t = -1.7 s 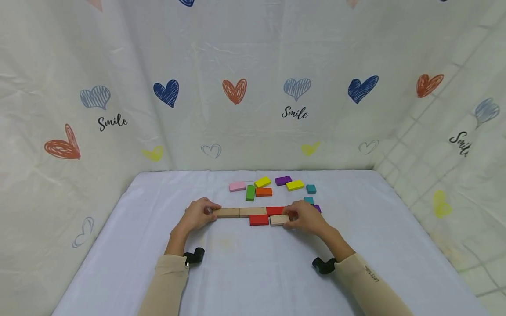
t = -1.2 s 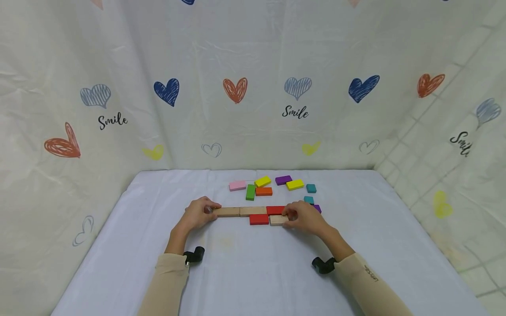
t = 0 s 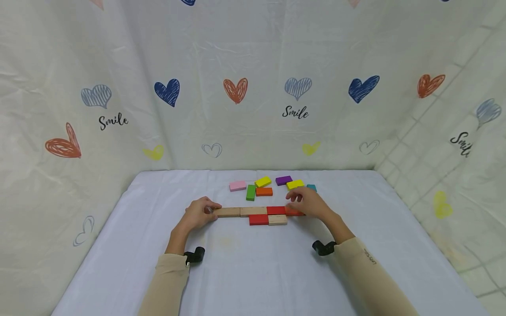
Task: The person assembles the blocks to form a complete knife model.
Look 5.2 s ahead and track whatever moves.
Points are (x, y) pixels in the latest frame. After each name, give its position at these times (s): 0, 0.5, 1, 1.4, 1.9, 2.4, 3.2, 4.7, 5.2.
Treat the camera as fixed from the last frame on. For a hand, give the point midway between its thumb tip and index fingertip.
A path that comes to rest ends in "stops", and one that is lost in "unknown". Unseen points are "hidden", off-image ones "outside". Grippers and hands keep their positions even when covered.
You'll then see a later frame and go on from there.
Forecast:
yellow rectangular block: (295, 184) (295, 184) (294, 186) (292, 189) (298, 193) (301, 211) (299, 220) stops
right hand: (294, 204) (305, 185) (305, 185) (302, 190) (308, 195) (312, 212) (311, 221) (319, 199) (321, 188)

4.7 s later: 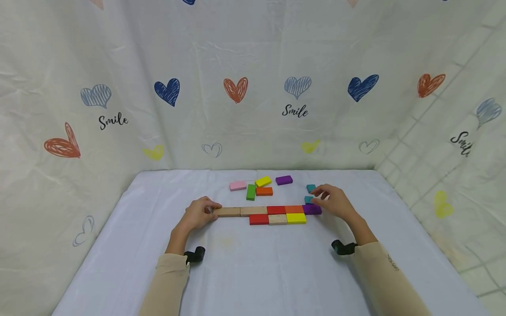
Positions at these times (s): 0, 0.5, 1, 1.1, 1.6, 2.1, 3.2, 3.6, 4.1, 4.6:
small teal square block: (311, 188) (311, 188) (313, 189) (315, 190) (321, 207) (314, 216) (310, 218) stops
right hand: (319, 198) (321, 188) (321, 190) (323, 191) (328, 208) (321, 218) (318, 219) (318, 219) (308, 198) (282, 192)

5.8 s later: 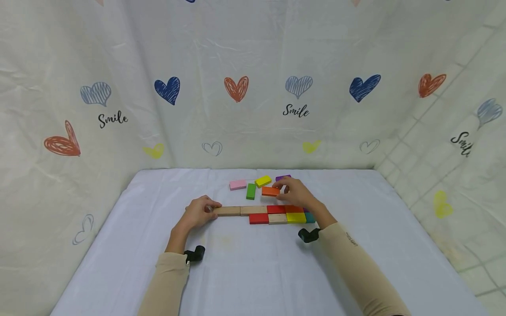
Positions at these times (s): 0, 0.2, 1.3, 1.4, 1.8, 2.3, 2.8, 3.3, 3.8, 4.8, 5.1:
orange rectangular block: (270, 191) (273, 196) (262, 229) stops
yellow rectangular block: (263, 181) (263, 181) (263, 181) (263, 181) (263, 181) (263, 181) (263, 181) (263, 181) (263, 181) (269, 184) (277, 190)
right hand: (281, 194) (283, 197) (272, 231) (272, 230) (273, 230) (271, 229) (271, 226) (272, 198) (271, 183) (278, 186) (285, 192)

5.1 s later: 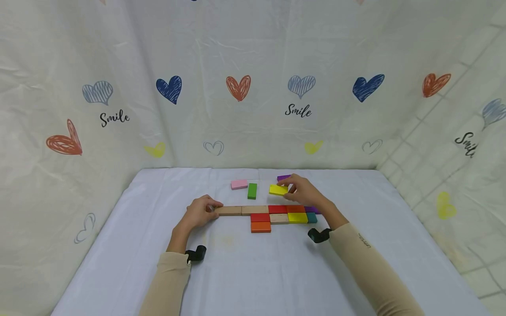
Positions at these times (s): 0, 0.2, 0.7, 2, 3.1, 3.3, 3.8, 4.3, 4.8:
yellow rectangular block: (278, 190) (283, 199) (284, 225) (281, 227) stops
purple rectangular block: (283, 177) (283, 177) (283, 177) (283, 177) (283, 177) (283, 177) (285, 182) (287, 185) (296, 191)
right hand: (287, 192) (291, 201) (292, 226) (291, 228) (298, 179) (296, 179) (293, 184) (296, 186) (304, 193)

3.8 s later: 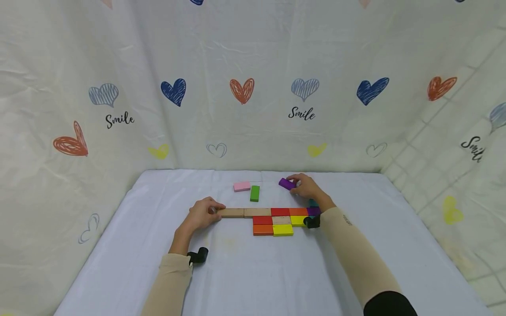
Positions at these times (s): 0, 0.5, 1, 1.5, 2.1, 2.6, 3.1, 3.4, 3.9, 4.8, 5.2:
purple rectangular block: (288, 184) (290, 188) (299, 194) (309, 211) (307, 231) (304, 230) (304, 230) stops
right hand: (296, 186) (299, 189) (307, 196) (319, 213) (316, 232) (315, 231) (315, 231) (315, 231) (312, 220) (264, 191) (260, 193)

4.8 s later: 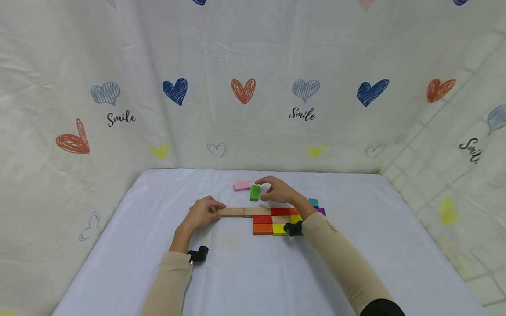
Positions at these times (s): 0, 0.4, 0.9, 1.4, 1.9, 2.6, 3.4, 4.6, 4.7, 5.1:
green rectangular block: (255, 193) (255, 194) (259, 196) (262, 195) (270, 196) (280, 223) (268, 237) (263, 238) stops
right hand: (265, 191) (260, 192) (267, 196) (272, 196) (280, 198) (291, 228) (280, 239) (275, 240) stops

